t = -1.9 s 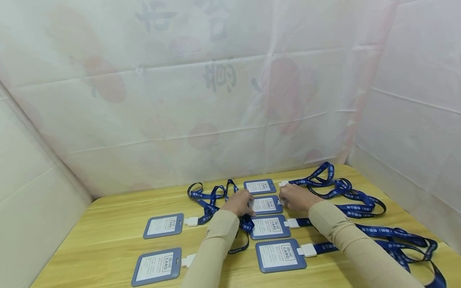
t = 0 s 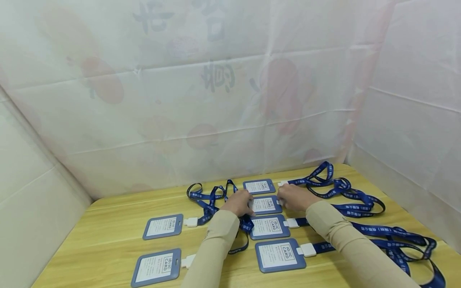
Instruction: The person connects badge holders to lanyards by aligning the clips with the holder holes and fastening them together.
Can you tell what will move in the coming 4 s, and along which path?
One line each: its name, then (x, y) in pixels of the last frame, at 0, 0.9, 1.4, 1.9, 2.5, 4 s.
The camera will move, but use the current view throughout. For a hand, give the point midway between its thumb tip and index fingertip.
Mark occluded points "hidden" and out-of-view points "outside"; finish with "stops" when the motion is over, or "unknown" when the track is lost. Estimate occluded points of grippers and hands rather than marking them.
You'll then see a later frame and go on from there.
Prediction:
left hand: (258, 211) (257, 211) (257, 210) (257, 211) (259, 206) (255, 184)
right hand: (285, 204) (286, 206) (291, 207) (291, 207) (292, 205) (292, 184)

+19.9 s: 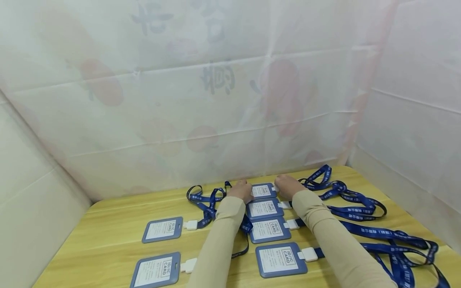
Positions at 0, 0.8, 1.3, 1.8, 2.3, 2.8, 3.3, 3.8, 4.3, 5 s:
blue lanyard with white clip: (246, 226) (246, 226) (246, 226) (246, 226) (246, 226) (246, 226) (246, 226) (246, 226) (246, 226) (232, 229)
left hand: (256, 198) (257, 189) (251, 194) (240, 207) (207, 229) (185, 246) (174, 256) (166, 257) (165, 269) (166, 275)
right hand: (284, 191) (281, 186) (280, 188) (273, 195) (267, 207) (258, 220) (240, 229) (223, 236) (204, 248) (192, 266)

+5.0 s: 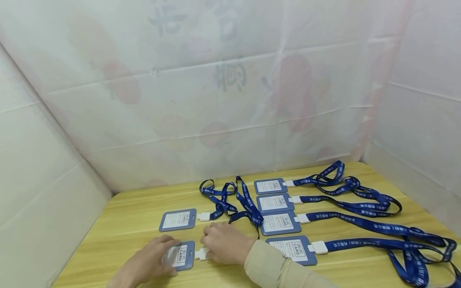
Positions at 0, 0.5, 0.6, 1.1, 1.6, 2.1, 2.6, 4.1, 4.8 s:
blue badge holder: (176, 257) (175, 256) (176, 256) (175, 257) (178, 256) (185, 251) stops
left hand: (181, 262) (180, 263) (180, 263) (181, 263) (184, 261) (190, 257) (193, 256) stops
right hand: (206, 254) (205, 259) (206, 260) (203, 262) (207, 260) (213, 250) (223, 248) stops

